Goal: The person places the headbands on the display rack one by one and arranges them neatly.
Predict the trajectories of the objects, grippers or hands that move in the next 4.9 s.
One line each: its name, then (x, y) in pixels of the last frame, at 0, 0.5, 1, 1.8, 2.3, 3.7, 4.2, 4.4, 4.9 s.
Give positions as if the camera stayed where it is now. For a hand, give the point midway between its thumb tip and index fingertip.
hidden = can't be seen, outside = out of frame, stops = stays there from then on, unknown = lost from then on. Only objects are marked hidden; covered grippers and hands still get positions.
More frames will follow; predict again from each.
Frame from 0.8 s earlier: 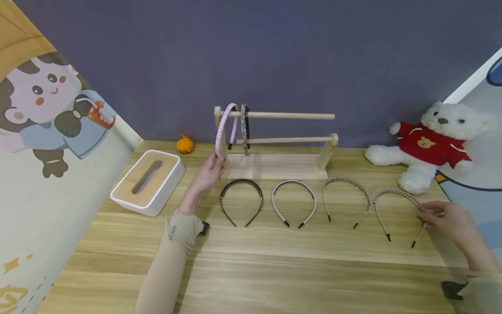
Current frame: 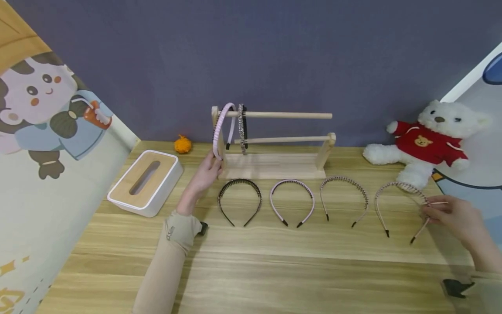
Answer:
pink beaded toothed headband: (399, 184) (402, 177) (401, 175) (400, 165) (396, 160) (384, 146) (384, 136) (382, 133) (380, 123)
right hand: (434, 205) (438, 200) (439, 197) (438, 190) (431, 184) (413, 177) (410, 172) (409, 170) (402, 163)

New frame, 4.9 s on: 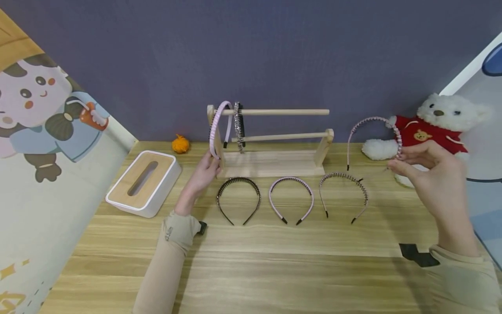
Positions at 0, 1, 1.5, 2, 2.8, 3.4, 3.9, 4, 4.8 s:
pink beaded toothed headband: (377, 119) (373, 97) (363, 90) (354, 84) (331, 78) (299, 79) (278, 84) (274, 86) (262, 97)
right hand: (401, 159) (389, 145) (379, 139) (367, 134) (341, 126) (311, 127) (287, 130) (284, 131) (270, 137)

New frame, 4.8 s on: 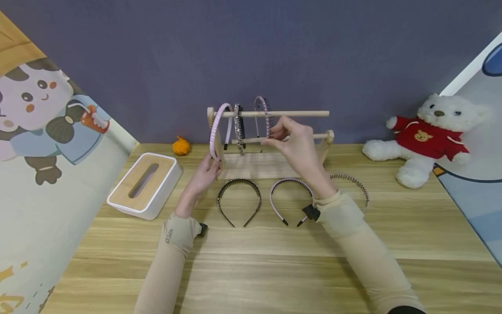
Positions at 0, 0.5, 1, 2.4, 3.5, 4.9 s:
pink beaded toothed headband: (262, 99) (261, 104) (263, 107) (265, 111) stops
right hand: (270, 139) (267, 140) (268, 137) (289, 147) (345, 168) (366, 187)

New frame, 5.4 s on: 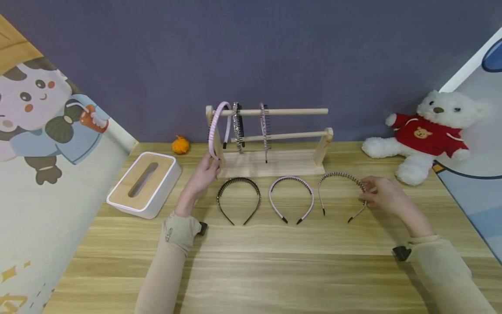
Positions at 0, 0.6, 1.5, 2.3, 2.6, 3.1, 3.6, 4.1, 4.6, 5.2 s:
pale pink beaded toothed headband: (340, 174) (341, 174) (345, 173) (349, 167) (351, 162) (354, 161) (357, 149) (362, 139) (368, 130) (375, 111)
right hand: (366, 191) (368, 193) (372, 190) (377, 184) (380, 181) (381, 178) (385, 170) (392, 164) (395, 159) (399, 148)

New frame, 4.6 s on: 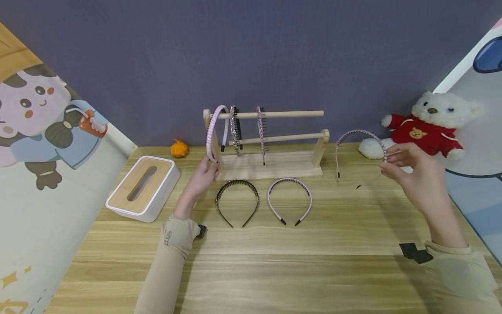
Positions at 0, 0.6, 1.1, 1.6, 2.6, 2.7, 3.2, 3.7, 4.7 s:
pale pink beaded toothed headband: (361, 131) (368, 112) (371, 99) (365, 91) (335, 84) (332, 85) (319, 83) (302, 88) (280, 104)
right hand: (390, 159) (394, 148) (390, 141) (387, 133) (354, 126) (351, 126) (336, 124) (318, 125) (294, 134)

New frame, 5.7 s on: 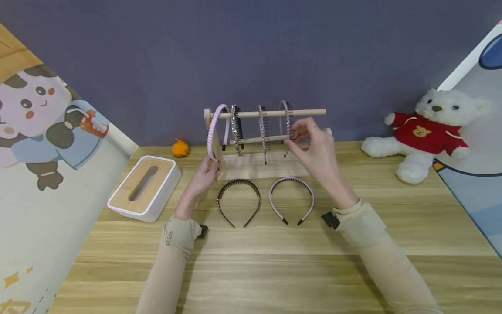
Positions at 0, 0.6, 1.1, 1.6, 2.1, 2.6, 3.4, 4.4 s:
right hand: (293, 135) (295, 138) (304, 141) (308, 158) (310, 177) (309, 185) (309, 189) (313, 191)

